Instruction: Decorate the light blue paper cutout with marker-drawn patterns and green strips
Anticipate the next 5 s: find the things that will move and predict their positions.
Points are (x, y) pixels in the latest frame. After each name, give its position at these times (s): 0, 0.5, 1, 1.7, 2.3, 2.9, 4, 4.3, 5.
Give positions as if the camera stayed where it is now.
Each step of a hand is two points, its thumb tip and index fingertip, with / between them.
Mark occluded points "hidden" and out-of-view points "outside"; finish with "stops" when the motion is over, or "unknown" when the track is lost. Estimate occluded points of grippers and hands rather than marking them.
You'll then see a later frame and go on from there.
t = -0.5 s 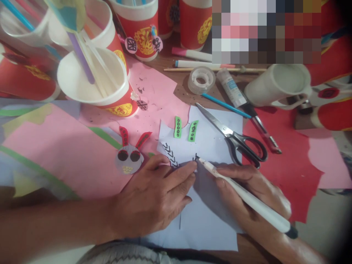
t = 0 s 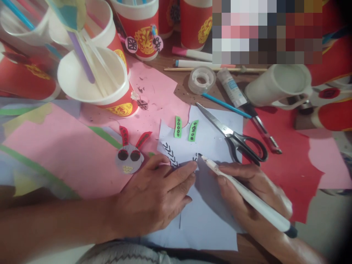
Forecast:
white marker pen: hidden hidden (265, 192) (255, 191) (249, 191) (263, 193) (245, 197) (242, 199) (228, 201)
light blue paper cutout with dense black marks: (195, 159) (196, 158) (194, 159) (186, 183) (185, 184) (182, 195) (174, 188) stops
left hand: (190, 194)/(196, 179) (192, 194)/(196, 178) (186, 193)/(197, 181) (179, 198)/(195, 174) (175, 186)/(198, 178) (161, 215)/(191, 216) unknown

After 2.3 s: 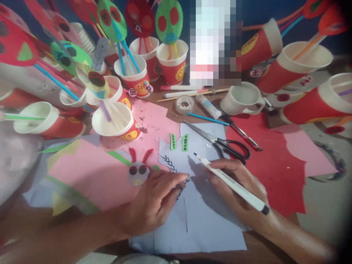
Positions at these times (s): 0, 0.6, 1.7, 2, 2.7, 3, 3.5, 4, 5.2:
white marker pen: (232, 184) (239, 182) (229, 189) (227, 190) (218, 194) (219, 194) (219, 192) (215, 181) (190, 185)
light blue paper cutout with dense black marks: (183, 186) (177, 190) (175, 191) (175, 191) (175, 191) (178, 190) (166, 181) stops
left hand: (175, 189)/(190, 178) (163, 204)/(179, 197) unknown
right hand: (213, 177)/(212, 169) (219, 176)/(215, 166) (210, 185)/(205, 180) (209, 188)/(205, 183) (205, 192)/(198, 189) (204, 192)/(197, 188) (206, 190)/(198, 187) (208, 181)/(196, 174) (177, 180)/(167, 181)

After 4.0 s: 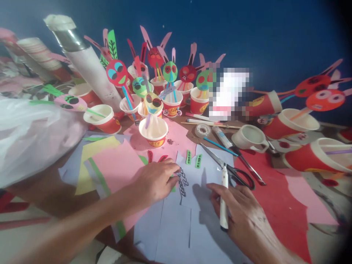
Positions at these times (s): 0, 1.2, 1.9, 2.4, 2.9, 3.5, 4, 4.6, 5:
white marker pen: (224, 198) (207, 189) hidden hidden (237, 186) (229, 191) (221, 195) (193, 175) (188, 177)
black marker cap: hidden (189, 184) (183, 168) (187, 174) (190, 182) (191, 186) (188, 180) (186, 175) (183, 177)
left hand: (176, 176)/(178, 178) (188, 156)/(200, 168) (186, 170)/(196, 168) (190, 178)/(200, 178) (194, 182)/(198, 193) (196, 189)/(197, 189) (183, 183)/(195, 177) (159, 146)/(176, 157) (165, 147)/(178, 161)
right hand: (218, 197)/(208, 188) (195, 185)/(190, 181) unknown

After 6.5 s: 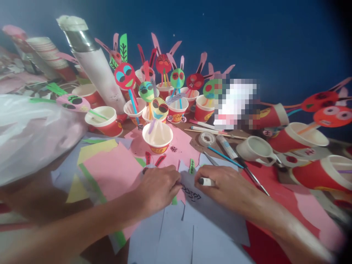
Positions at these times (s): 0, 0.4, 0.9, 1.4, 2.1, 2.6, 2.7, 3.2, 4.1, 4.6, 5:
white marker pen: (208, 182) (206, 186) (206, 186) (206, 175) (190, 190) (194, 193) (193, 195) (203, 190) (208, 176) (208, 177) (205, 178)
black marker cap: (201, 181) (199, 185) (200, 184) (203, 170) (183, 190) (187, 193) (186, 195) (197, 189) (210, 166) (210, 167) (207, 167)
light blue paper cutout with black chevrons: (186, 193) (191, 201) (188, 193) (183, 179) (176, 170) (176, 168) (176, 169) (174, 171) (176, 175) stops
light blue paper cutout with dense black marks: (190, 194) (190, 194) (190, 194) (190, 194) hidden hidden hidden (192, 199) (183, 174) (183, 173) (181, 176)
left hand: (177, 185)/(176, 189) (179, 186)/(177, 191) (179, 176)/(176, 182) (186, 185)/(178, 189) (176, 173)/(169, 177) (175, 173)/(169, 176) (175, 172)/(169, 176) (173, 176)/(169, 179) (177, 180)/(173, 181) (178, 182)/(173, 184) (178, 184)/(173, 185)
right hand: (202, 183)/(198, 187) (206, 186)/(197, 190) (193, 191)/(194, 199) (188, 177)/(193, 185) (195, 193)/(183, 188) (200, 193)/(189, 190) (200, 196)/(187, 192) (196, 191)/(194, 196) (185, 173)/(188, 165) (185, 176)/(187, 166) (183, 179)/(185, 167)

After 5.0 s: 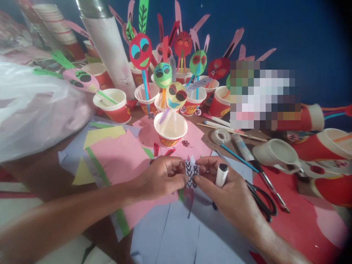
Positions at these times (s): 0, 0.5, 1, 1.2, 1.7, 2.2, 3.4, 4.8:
white marker pen: (221, 178) (220, 179) (218, 178) (218, 177) (217, 176) (216, 176) (213, 175) (210, 184)
black marker cap: (223, 167) (222, 167) (219, 166) (219, 165) (218, 164) (216, 163) (212, 161) (208, 169)
light blue paper cutout with black chevrons: (189, 173) (188, 174) (189, 173) (189, 173) (189, 173) (189, 170) (185, 174) (181, 169)
light blue paper cutout with dense black marks: (196, 174) (194, 172) (194, 172) (195, 171) (195, 171) (195, 169) (192, 174) (189, 168)
right hand: (195, 176)/(197, 164) (195, 176)/(197, 166) (195, 178)/(197, 168) (196, 176)/(199, 167) (194, 176)/(198, 167) (195, 175)/(198, 169) (192, 175)/(195, 171) (186, 181)/(196, 194)

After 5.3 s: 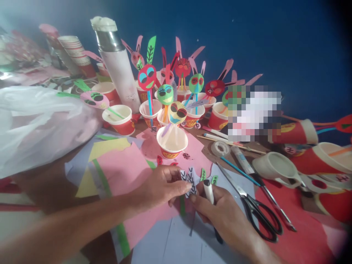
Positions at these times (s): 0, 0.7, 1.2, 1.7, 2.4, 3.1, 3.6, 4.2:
white marker pen: (210, 198) (208, 198) (208, 197) (239, 207) (237, 232) (316, 259) (253, 247) (248, 246)
black marker cap: (207, 183) (204, 184) (204, 184) (234, 192) (230, 209) (311, 208) hidden hidden
light blue paper cutout with black chevrons: (184, 178) (180, 178) (181, 180) (210, 190) (201, 198) (203, 202) (202, 199) (203, 198)
light blue paper cutout with dense black marks: (190, 182) (189, 182) (189, 183) (217, 189) (207, 201) stops
left hand: (192, 185)/(188, 190) (186, 181)/(184, 185) (187, 184)/(183, 188) (189, 180)/(189, 190) (198, 205)/(205, 210) (201, 229)/(207, 208) (204, 239)/(206, 206) (205, 236)/(205, 205)

